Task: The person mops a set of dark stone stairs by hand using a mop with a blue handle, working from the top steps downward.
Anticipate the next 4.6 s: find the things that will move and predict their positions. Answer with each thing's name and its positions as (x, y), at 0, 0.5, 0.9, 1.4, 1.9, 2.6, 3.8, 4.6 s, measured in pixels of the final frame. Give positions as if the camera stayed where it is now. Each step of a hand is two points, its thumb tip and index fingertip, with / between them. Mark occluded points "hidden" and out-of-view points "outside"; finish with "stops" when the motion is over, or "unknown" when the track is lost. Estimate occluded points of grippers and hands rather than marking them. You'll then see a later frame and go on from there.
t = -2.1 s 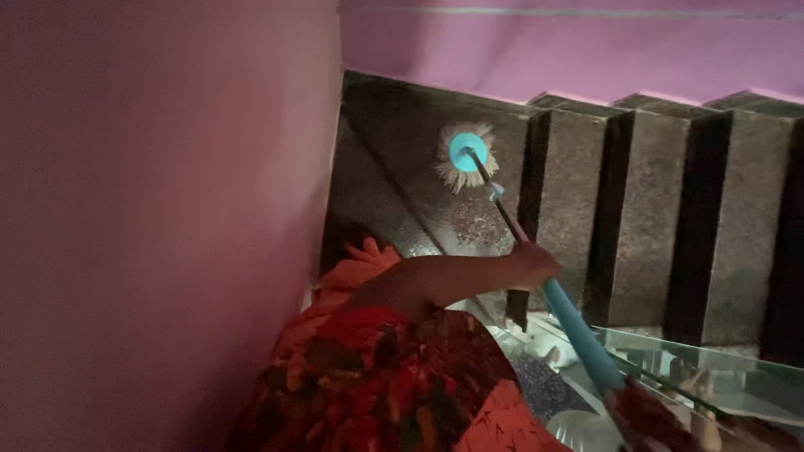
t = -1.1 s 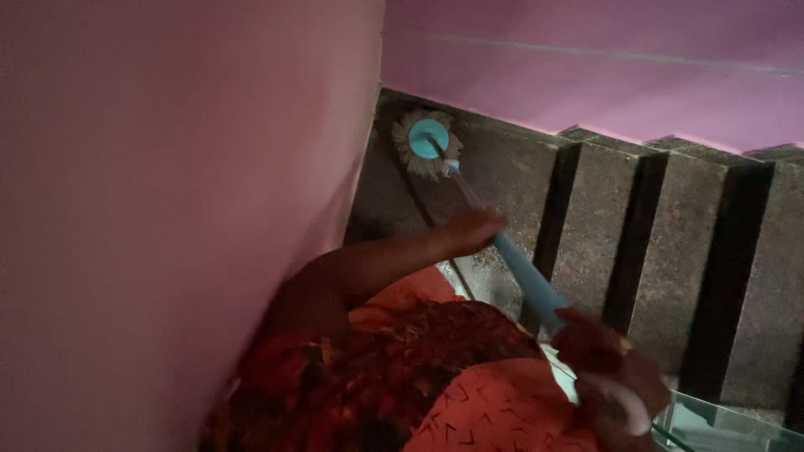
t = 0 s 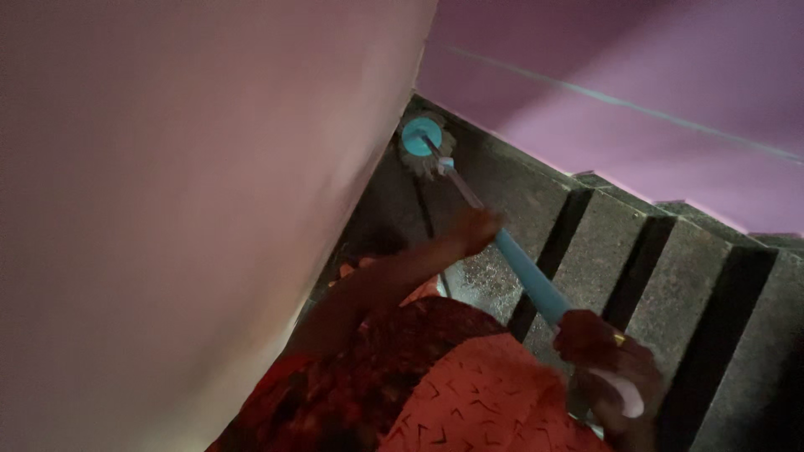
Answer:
spin mop with blue handle: (506, 244) (517, 260) (526, 253) (512, 246) (527, 266) (522, 265) (541, 279) (522, 262)
left hand: (503, 233)/(501, 229) (505, 249)/(502, 245) (509, 243)/(509, 239) (496, 239)/(497, 234) (513, 262)/(514, 258) (508, 262)/(508, 257) (536, 268)/(530, 268) (513, 248)/(506, 247)
right hand: (580, 354)/(576, 343) (593, 351)/(589, 343) (607, 337)/(604, 334) (590, 329)/(589, 330) (603, 332)/(604, 336) (590, 336)/(591, 343) (597, 353)/(600, 366) (576, 362)/(580, 368)

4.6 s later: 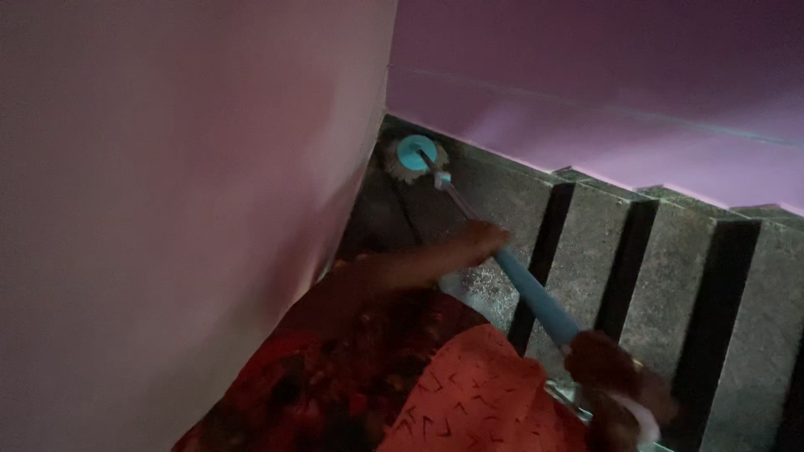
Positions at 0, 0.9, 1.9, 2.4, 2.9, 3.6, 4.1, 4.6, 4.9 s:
spin mop with blue handle: (507, 261) (540, 295) (582, 305) (558, 283) (513, 266) (526, 297) (565, 326) (548, 316) (516, 287)
left hand: (497, 248)/(491, 249) (547, 282)/(534, 285) (561, 296)/(567, 292) (537, 277)/(540, 272) (494, 262)/(493, 259) (517, 289)/(516, 288) (557, 321)/(558, 316) (528, 308)/(534, 305) (496, 283)/(505, 277)
right hand: (574, 355)/(579, 361) (563, 392)/(565, 373) (663, 385)/(665, 371) (642, 357)/(645, 357) (600, 347)/(602, 342) (603, 373)/(603, 372) (617, 395)/(617, 400) (630, 402)/(632, 413) (589, 387)/(590, 379)

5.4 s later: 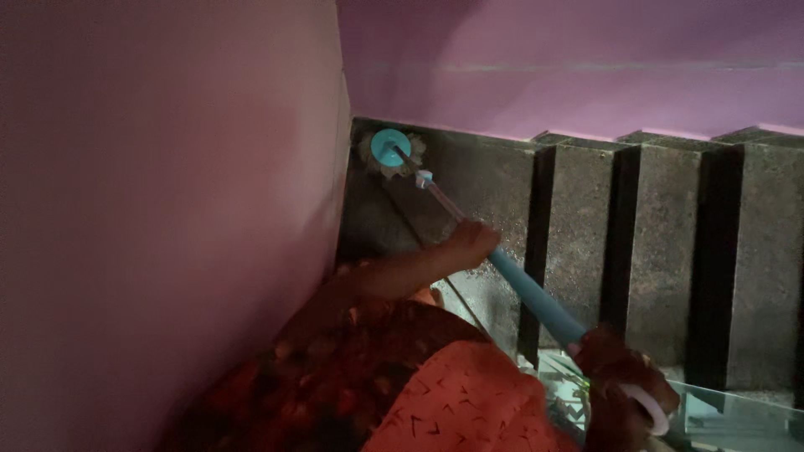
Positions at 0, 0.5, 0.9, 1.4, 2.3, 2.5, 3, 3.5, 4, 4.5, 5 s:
spin mop with blue handle: (499, 260) (510, 288) (572, 338) (629, 387) (643, 396) (627, 378) (564, 325) (506, 291) (516, 323) (564, 378) (599, 412)
left hand: (485, 250)/(486, 249) (492, 276)/(492, 274) (551, 324)/(553, 321) (598, 377)/(609, 370) (604, 380)/(609, 378) (585, 365)/(593, 364) (531, 311)/(538, 310) (483, 276)/(483, 276) (490, 307)/(492, 306) (543, 365)/(544, 365) (571, 394)/(577, 394)
right hand: (601, 353)/(594, 341) (619, 414)/(607, 398) outside outside outside outside outside (636, 451)/(625, 444) outside outside outside

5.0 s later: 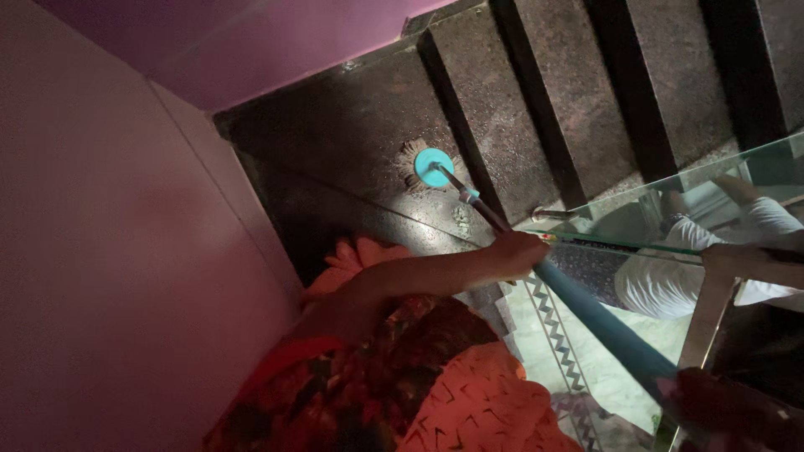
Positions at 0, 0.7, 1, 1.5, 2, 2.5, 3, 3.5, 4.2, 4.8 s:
spin mop with blue handle: (548, 271) (512, 262) (469, 246) (415, 228) (480, 250) (518, 301) (542, 322) (544, 348) (543, 330) (483, 280)
left hand: (532, 262)/(538, 259) (499, 250)/(503, 249) (461, 234)/(467, 232) (407, 208)/(404, 211) (462, 228)/(468, 226) (497, 278)/(504, 274) (520, 299)/(533, 298) (538, 331)/(541, 330) (516, 313)/(519, 310) (464, 264)/(465, 265)
right hand: (697, 405)/(675, 379) (692, 393)/(671, 371) (641, 377)/(625, 359) (536, 326)/(526, 318) (568, 393)/(560, 382) outside/(593, 444) outside outside outside (675, 422)/(650, 406)

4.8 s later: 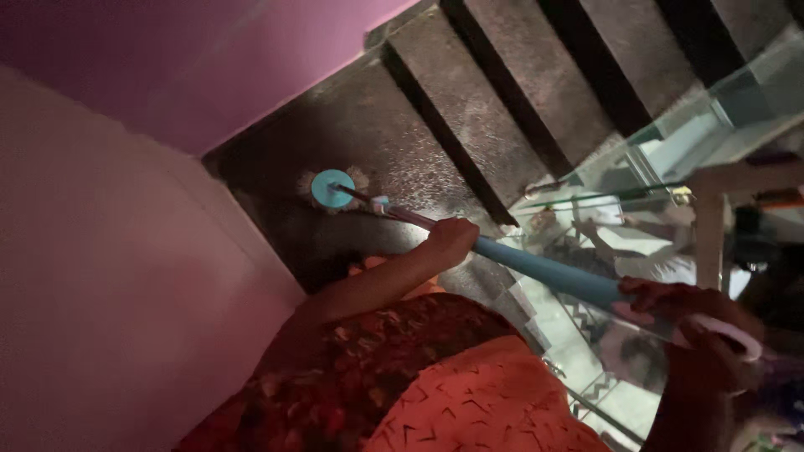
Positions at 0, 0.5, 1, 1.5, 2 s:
spin mop with blue handle: (485, 246) (409, 239) (391, 242) (491, 274) (550, 306)
left hand: (466, 242)/(467, 243) (402, 240)/(397, 234) (389, 253)/(379, 242) (469, 266)/(468, 264) (534, 297)/(541, 290)
right hand: (693, 325)/(666, 317) (535, 308)/(525, 303) (503, 320)/(501, 320) (684, 410)/(659, 383) outside/(646, 450)

